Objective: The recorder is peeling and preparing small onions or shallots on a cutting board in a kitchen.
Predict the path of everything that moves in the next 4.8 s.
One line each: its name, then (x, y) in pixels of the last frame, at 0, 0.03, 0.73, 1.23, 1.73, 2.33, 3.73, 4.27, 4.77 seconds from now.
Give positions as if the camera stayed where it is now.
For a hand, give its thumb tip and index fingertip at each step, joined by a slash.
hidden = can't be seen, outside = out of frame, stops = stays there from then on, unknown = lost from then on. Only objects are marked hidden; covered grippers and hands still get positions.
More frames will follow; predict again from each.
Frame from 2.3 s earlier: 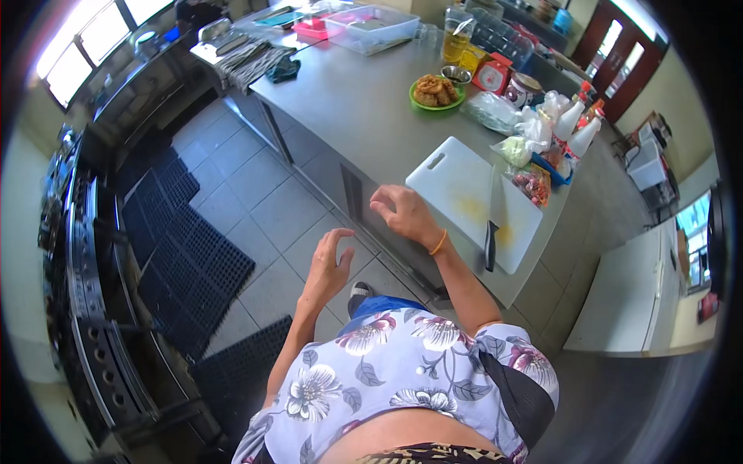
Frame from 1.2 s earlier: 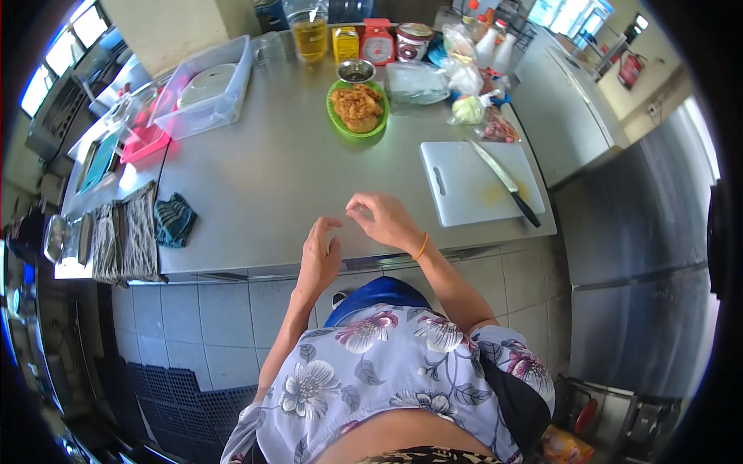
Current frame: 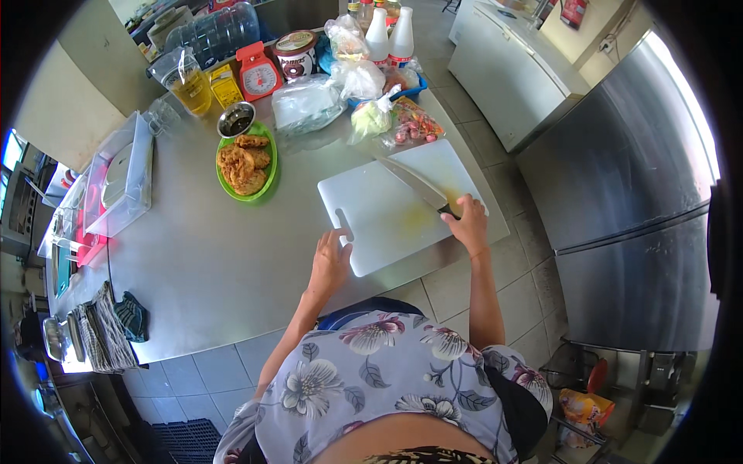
black-handled kitchen knife: (427, 191) (427, 190) (397, 171) stops
cabbage in a plastic bag: (371, 118) (371, 118) (366, 119) (345, 122) (312, 144) (322, 122) stops
round tub lid with brown rim: (295, 41) (295, 41) (295, 41) (295, 41) (295, 41) (295, 41) (292, 43) (285, 66) (296, 95)
left hand: (349, 246)/(347, 233) (348, 244)/(347, 233) (349, 235)/(348, 226) (345, 232)/(344, 222) (344, 234)/(344, 226) (345, 234)/(345, 224) (309, 119)/(304, 106) (305, 129)/(300, 118) (318, 128)/(315, 116)
right hand: (447, 216)/(460, 202) (445, 211)/(459, 198) (374, 121)/(389, 105) (350, 107)/(358, 103) (317, 133)/(323, 125) (333, 131)/(345, 109) (301, 49)/(305, 60) (308, 66)/(311, 73) (308, 50)/(316, 50)

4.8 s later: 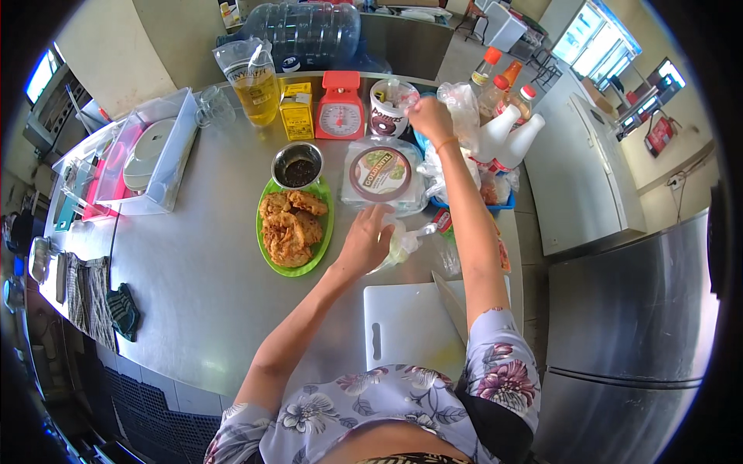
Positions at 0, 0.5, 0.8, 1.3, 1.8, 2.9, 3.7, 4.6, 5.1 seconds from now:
left hand: (390, 228)/(391, 212) (397, 222)/(397, 203) (399, 224)/(401, 206) (402, 227)/(405, 208) (405, 227)/(408, 210) stops
right hand: (408, 110)/(417, 112) (408, 101)/(406, 100) (407, 97)/(406, 94) (408, 98)/(412, 91) (411, 91)/(411, 86) (406, 113)/(410, 100) (409, 118)/(415, 100) (421, 85)/(422, 86) (418, 61)/(426, 65)

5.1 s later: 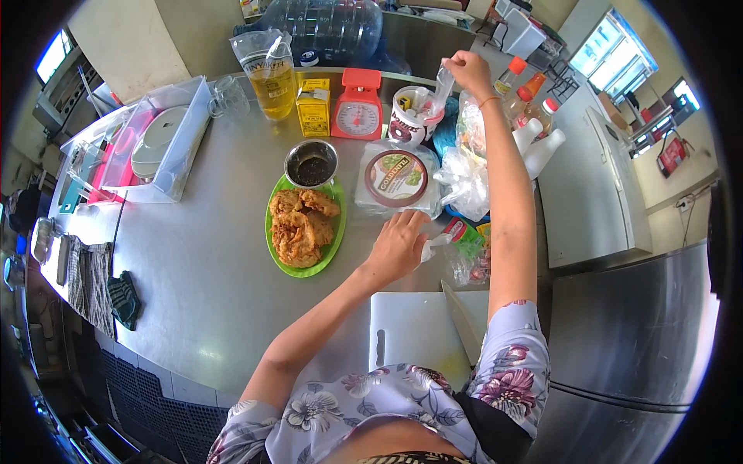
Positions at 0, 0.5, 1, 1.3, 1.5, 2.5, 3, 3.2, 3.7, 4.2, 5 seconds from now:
round tub lid with brown rim: (396, 177) (396, 177) (392, 178) (394, 134) (402, 80) hidden hidden hidden hidden hidden hidden
small clear plastic bag: (441, 93) (425, 111) (431, 108) (430, 107) (429, 106) (426, 103) (434, 173) (395, 271) (321, 396) (324, 438) (457, 447)
left hand: (423, 237)/(427, 221) (425, 239)/(428, 223) (422, 243)/(425, 227) (419, 243)/(422, 228) (417, 243)/(420, 228) (407, 246)/(410, 231) (412, 235)/(401, 217) (409, 290)/(398, 277) (298, 391)/(302, 392) (306, 441)/(305, 446) (426, 459)/(424, 457)
right hand: (442, 65)/(449, 70) (416, 110)/(431, 106) (409, 165)/(424, 158) (416, 124)/(427, 125) (432, 85)/(446, 96) (431, 74)/(431, 75) (444, 127)/(440, 131) (409, 249)/(405, 247) (321, 408)/(321, 397) (341, 453)/(343, 451) (503, 452)/(497, 452)

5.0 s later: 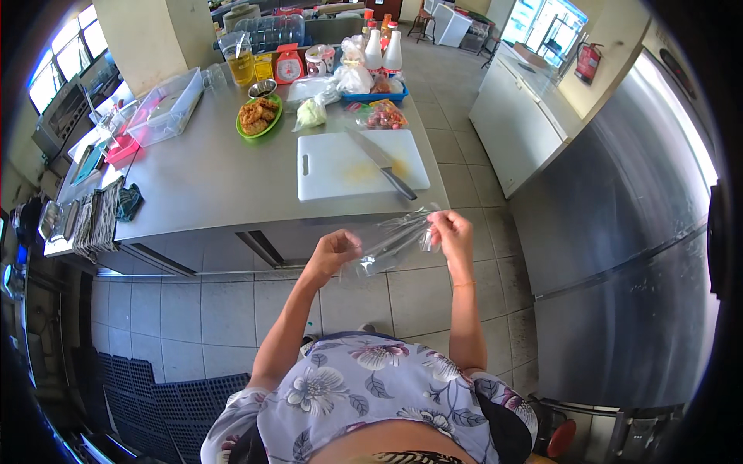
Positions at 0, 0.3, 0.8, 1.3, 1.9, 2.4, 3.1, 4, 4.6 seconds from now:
small clear plastic bag: (392, 241) (402, 225) (367, 221) (334, 227) (327, 237) (336, 250) (342, 254) (310, 201) (270, 158)
left hand: (356, 243)/(356, 246) (354, 232)/(354, 242) (328, 223)/(329, 231) (341, 240)/(330, 240) (323, 247)/(317, 248) (332, 251)/(331, 246) (339, 252)/(337, 249) (298, 212)/(299, 194) (268, 172)/(265, 159)
right hand: (433, 214)/(429, 220) (451, 209)/(445, 214) (420, 207)/(416, 212) (333, 236)/(341, 235) (342, 249)/(352, 250) (348, 252)/(353, 261) (354, 252)/(358, 245) (317, 208)/(315, 192) (278, 171)/(274, 159)

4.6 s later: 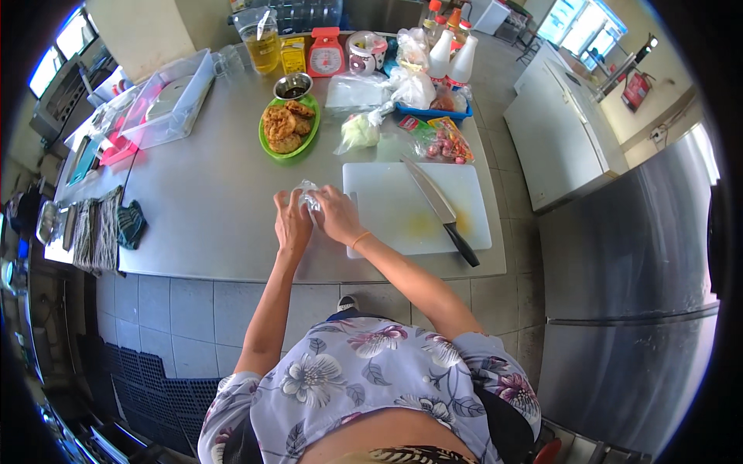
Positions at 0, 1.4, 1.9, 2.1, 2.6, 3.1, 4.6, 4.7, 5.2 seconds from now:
black-handled kitchen knife: (441, 211) (441, 211) (432, 206) (440, 205) (403, 187) (410, 186) (418, 194) (420, 190) (398, 188)
small clear plastic bag: (308, 197) (332, 197) stops
small red shallot: hidden (416, 183) (395, 199) (403, 197) (414, 197) (410, 208) (402, 204) stops
left hand: (304, 210)/(300, 193) (401, 198)/(395, 189) (396, 197)/(398, 191) (400, 194)/(406, 190) (412, 205)/(414, 194) (413, 206)/(410, 199) (399, 207)/(402, 195) (401, 209)/(402, 195) (407, 213)/(405, 197)
right hand: (316, 210)/(311, 194) (421, 186)/(433, 167) (439, 240)/(456, 229) (445, 233)/(461, 227) (430, 230)/(435, 208) (431, 226)/(430, 206) (427, 207)/(420, 209) (428, 209)/(423, 205) (418, 226)/(424, 205)

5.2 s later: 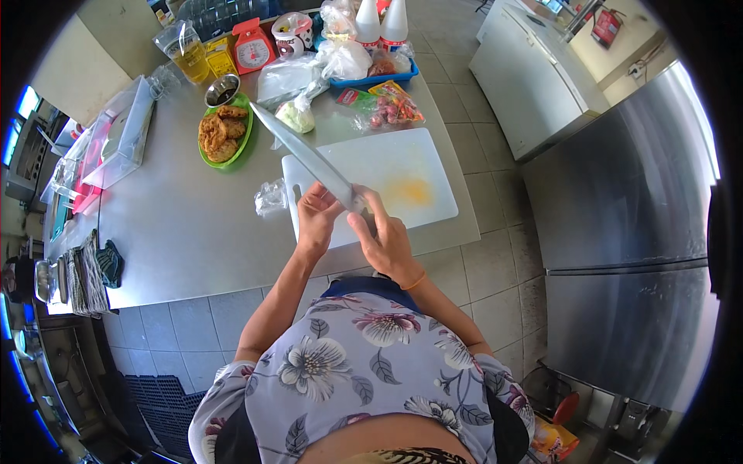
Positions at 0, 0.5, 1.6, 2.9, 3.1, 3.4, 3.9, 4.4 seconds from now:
black-handled kitchen knife: (327, 176) (366, 164) (357, 171) (330, 173) (332, 164) (345, 162) (361, 172) (358, 171)
right hand: (353, 214)/(359, 189) (382, 195)/(368, 187) (378, 191)/(360, 196) (352, 210)/(352, 186) (355, 207)/(351, 186) (361, 198)/(352, 192) (383, 184)/(371, 207) (381, 177)/(365, 204)

